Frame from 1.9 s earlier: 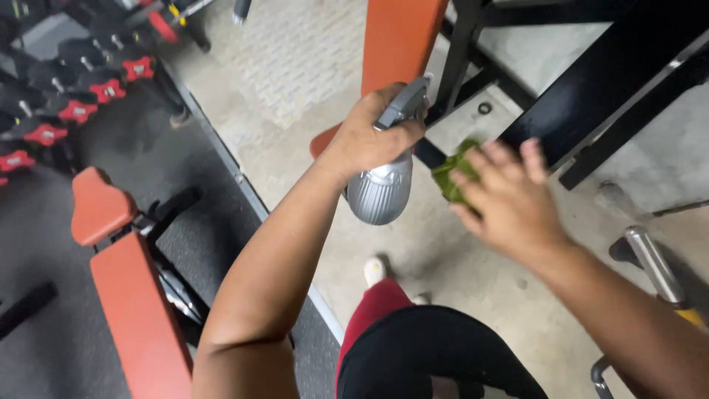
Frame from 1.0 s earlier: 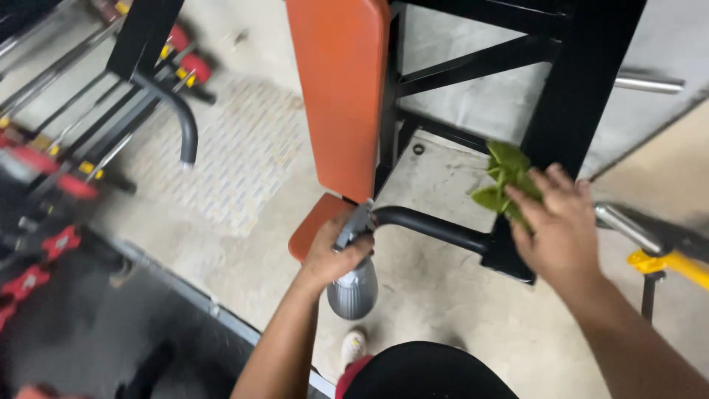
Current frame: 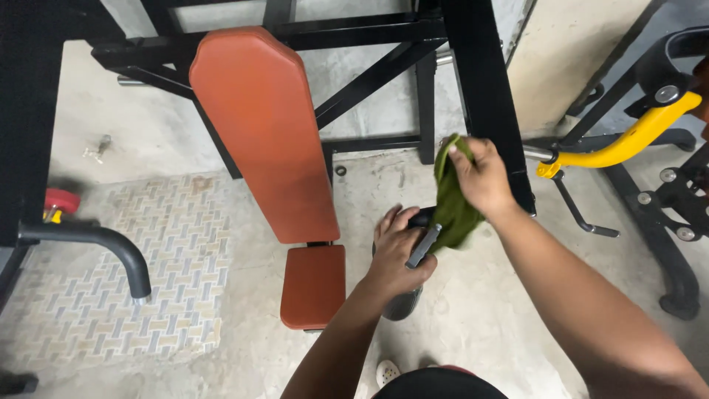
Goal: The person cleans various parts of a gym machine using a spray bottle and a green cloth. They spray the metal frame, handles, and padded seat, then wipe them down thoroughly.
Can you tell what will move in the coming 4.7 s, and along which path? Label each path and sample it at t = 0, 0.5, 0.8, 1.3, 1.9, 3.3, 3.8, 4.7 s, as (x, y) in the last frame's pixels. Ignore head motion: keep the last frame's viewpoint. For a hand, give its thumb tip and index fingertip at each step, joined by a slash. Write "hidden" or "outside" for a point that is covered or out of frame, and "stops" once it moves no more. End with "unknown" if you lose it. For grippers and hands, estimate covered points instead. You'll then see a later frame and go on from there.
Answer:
gray spray bottle: (407, 283) (404, 269) (406, 269) (410, 272) (401, 276) (332, 300) (326, 292) (348, 285)
green cloth: (454, 197) (439, 222) (447, 222) (446, 180) (444, 189) (376, 214) (379, 270) (441, 221)
left hand: (426, 256)/(426, 240) (415, 236)/(418, 216) (419, 238)/(423, 221) (420, 241)/(424, 226) (416, 249)/(421, 231) (340, 269)/(348, 245) (338, 266)/(349, 250) (367, 262)/(382, 236)
right hand: (454, 151)/(449, 142) (435, 241)/(431, 200) (426, 222)/(430, 208) (440, 221)/(432, 197) (434, 228)/(426, 198) (381, 244)/(364, 231) (396, 303)/(372, 288) (467, 203)/(453, 199)

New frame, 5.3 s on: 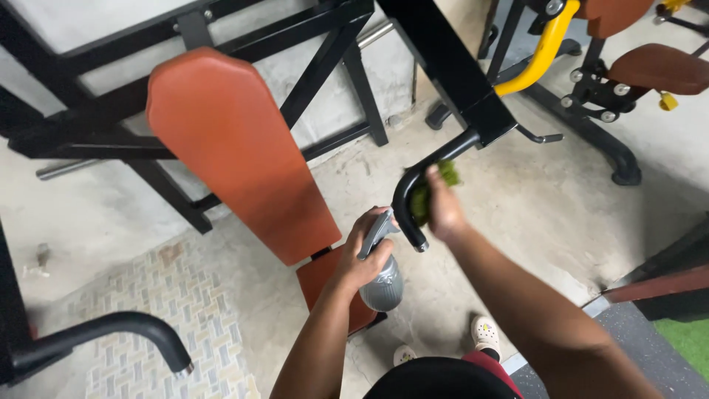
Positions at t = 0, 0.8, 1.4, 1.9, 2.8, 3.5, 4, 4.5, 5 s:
gray spray bottle: (380, 272) (374, 287) (371, 275) (423, 261) (474, 209) (491, 185) (481, 143) (423, 127) (421, 125)
green cloth: (430, 191) (473, 117) (402, 200) (460, 253) (504, 143) (502, 87) (445, 32) (469, 54) (475, 72)
left hand: (387, 240)/(391, 224) (381, 255)/(390, 242) (372, 244)/(377, 226) (425, 226)/(427, 210) (480, 172)/(477, 162) (492, 147)/(487, 136) (495, 99)/(487, 92) (447, 86)/(437, 78) (439, 83)/(436, 69)
right hand: (432, 170)/(416, 178) (452, 151)/(458, 116) (393, 227)/(382, 217) (475, 257)/(460, 251) (519, 124)/(493, 117) (518, 104)/(509, 72) (431, 60)/(423, 22) (457, 88)/(455, 47) (468, 97)/(462, 59)

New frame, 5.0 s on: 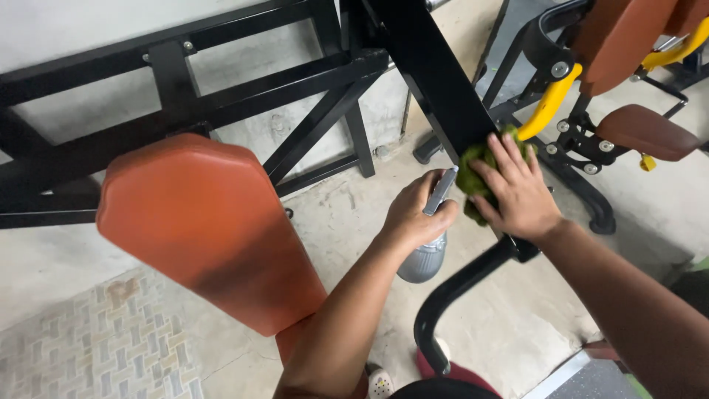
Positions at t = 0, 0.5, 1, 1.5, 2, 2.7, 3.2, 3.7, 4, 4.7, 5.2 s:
gray spray bottle: (425, 241) (412, 212) (406, 216) (409, 248) (408, 273) (389, 308) (390, 333) (415, 377) outside outside outside
green cloth: (486, 177) (410, 28) (426, 32) (458, 94) (460, 121) (487, 244) (455, 283) (482, 253) (458, 262) (312, 363) outside
left hand: (451, 198)/(445, 176) (426, 174)/(425, 156) (416, 178)/(413, 160) (425, 203)/(423, 186) (426, 232)/(425, 213) (403, 266)/(406, 249) (398, 289)/(395, 271) (421, 334)/(409, 310) (406, 372)/(392, 347) outside outside
right hand: (477, 203)/(472, 161) (392, 61)/outside (405, 93)/(405, 73) (456, 172)/(439, 144) (475, 198)/(477, 184) (490, 219)/(489, 234) (419, 332)/(416, 316) (467, 250)/(480, 230) (454, 248)/(459, 243) (300, 319)/(305, 326) outside

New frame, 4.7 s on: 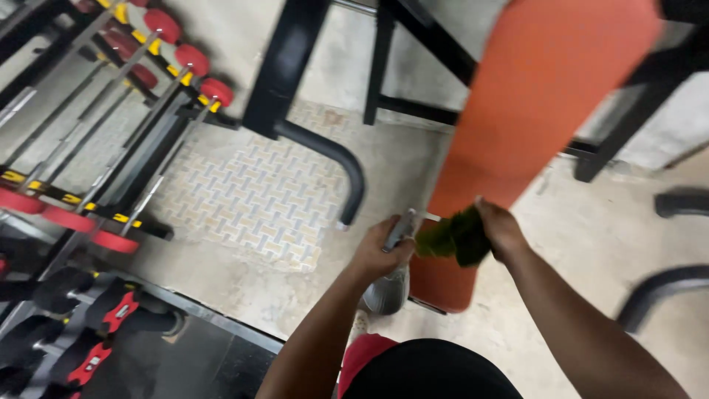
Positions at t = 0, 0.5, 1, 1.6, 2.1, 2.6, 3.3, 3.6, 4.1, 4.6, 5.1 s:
gray spray bottle: (389, 275) (304, 213) (310, 200) (321, 194) (340, 196) (315, 192) (275, 197) (266, 197) (258, 198) (262, 202) (300, 224)
green cloth: (455, 237) (329, 146) (364, 150) (348, 117) (373, 127) (359, 121) (328, 138) (333, 112) (338, 128) (335, 145) (377, 236)
left hand: (411, 244)/(411, 229) (317, 182)/(321, 167) (320, 168)/(321, 155) (329, 159)/(326, 148) (359, 164)/(359, 154) (332, 159)/(332, 149) (287, 172)/(296, 158) (282, 172)/(293, 162) (276, 176)/(285, 162) (277, 181)/(290, 168) (320, 201)/(333, 190)
right hand: (478, 200)/(470, 211) (327, 151)/(334, 120) (361, 127)/(362, 107) (339, 128)/(355, 112) (379, 96)/(369, 117) (350, 120)/(367, 121) (311, 134)/(330, 127) (324, 139)/(336, 115) (336, 148)/(335, 113) (336, 175)/(340, 152) (373, 248)/(389, 232)

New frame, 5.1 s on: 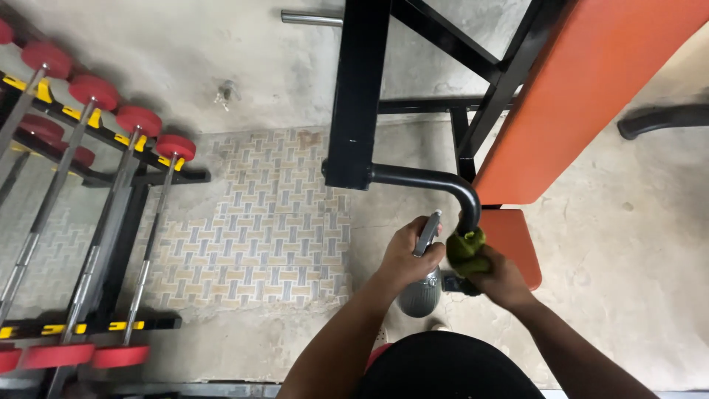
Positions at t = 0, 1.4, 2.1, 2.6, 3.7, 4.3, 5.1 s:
gray spray bottle: (421, 277) (420, 296) (389, 293) (384, 294) (393, 289) (393, 283) (318, 271)
green cloth: (468, 256) (477, 229) (459, 183) (460, 211) (466, 171) (489, 142) (429, 184)
left hand: (439, 246)/(439, 229) (442, 263)/(435, 248) (418, 264)/(417, 248) (416, 271)/(418, 255) (406, 250)/(400, 239) (405, 243)/(397, 229) (347, 239)/(354, 225)
right hand: (471, 270)/(478, 248) (459, 232)/(457, 231) (443, 219)/(450, 190) (453, 250)/(455, 212) (464, 163)/(446, 156) (482, 161)/(475, 148) (449, 203)/(450, 164)

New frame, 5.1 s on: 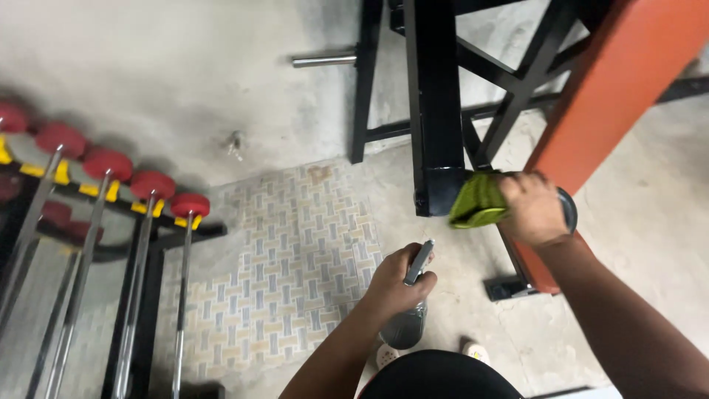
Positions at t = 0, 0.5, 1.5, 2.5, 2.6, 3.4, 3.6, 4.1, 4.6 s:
gray spray bottle: (405, 310) (399, 312) (415, 300) (338, 231) (335, 227) (336, 223) (339, 225) (352, 226) (356, 220)
green cloth: (481, 201) (587, 200) (537, 268) (425, 252) (425, 239) (433, 279) (469, 233) (419, 86) (432, 177)
left hand: (430, 271)/(428, 255) (434, 285)/(435, 269) (455, 280)/(459, 263) (370, 225)/(384, 215) (367, 221)/(380, 213) (364, 209)/(378, 200) (369, 209)/(382, 202) (379, 205)/(390, 193) (390, 197)/(396, 184)
right hand: (504, 216)/(500, 179) (584, 217)/(617, 202) (534, 279)/(538, 264) (435, 251)/(428, 237) (444, 234)/(434, 219) (410, 277)/(429, 286) (437, 239)/(491, 231) (422, 95)/(431, 63) (431, 200)/(437, 163)

